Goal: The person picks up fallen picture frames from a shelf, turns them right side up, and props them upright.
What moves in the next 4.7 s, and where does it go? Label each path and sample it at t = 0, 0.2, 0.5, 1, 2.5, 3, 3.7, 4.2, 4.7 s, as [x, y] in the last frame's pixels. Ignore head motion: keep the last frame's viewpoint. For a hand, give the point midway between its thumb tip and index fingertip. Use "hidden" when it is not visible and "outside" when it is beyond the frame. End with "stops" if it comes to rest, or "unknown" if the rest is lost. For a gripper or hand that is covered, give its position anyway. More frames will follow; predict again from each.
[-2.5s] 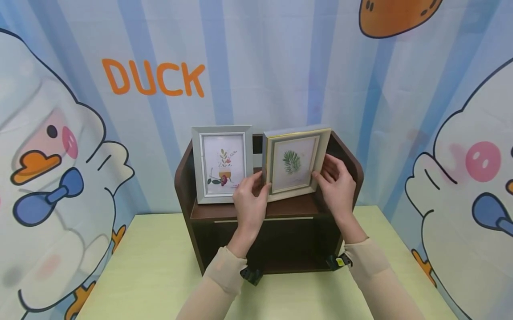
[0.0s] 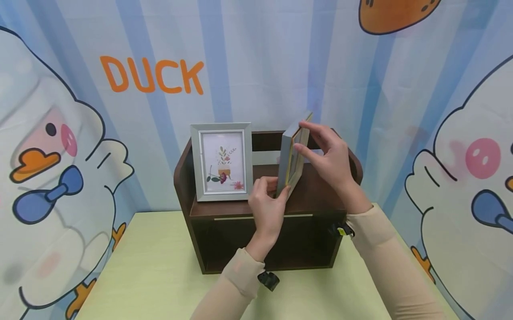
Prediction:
left hand: [283, 181] [283, 182] [286, 182] [294, 186] [296, 189] [296, 191] [279, 190] [268, 188] [266, 188]
right hand: [295, 138] [295, 139] [294, 140] [297, 140] [303, 139] [301, 139] [293, 141] [285, 143] [283, 143]

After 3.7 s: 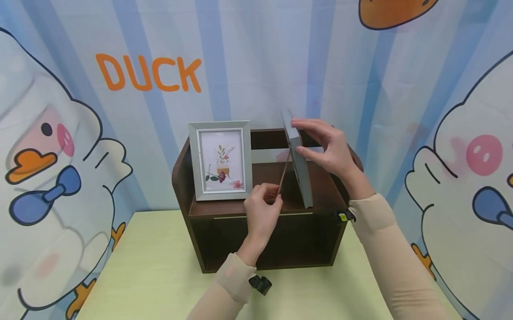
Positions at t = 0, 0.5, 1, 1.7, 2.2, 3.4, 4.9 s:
cream picture frame with green leaf print: [298, 158] [295, 160] [294, 160] [292, 160] [292, 159] [286, 159] [291, 158]
left hand: [278, 188] [267, 187] [265, 187] [276, 169] [290, 164] [273, 161] [263, 158]
right hand: [292, 139] [284, 141] [282, 142] [293, 135] [287, 142] [297, 145] [314, 160]

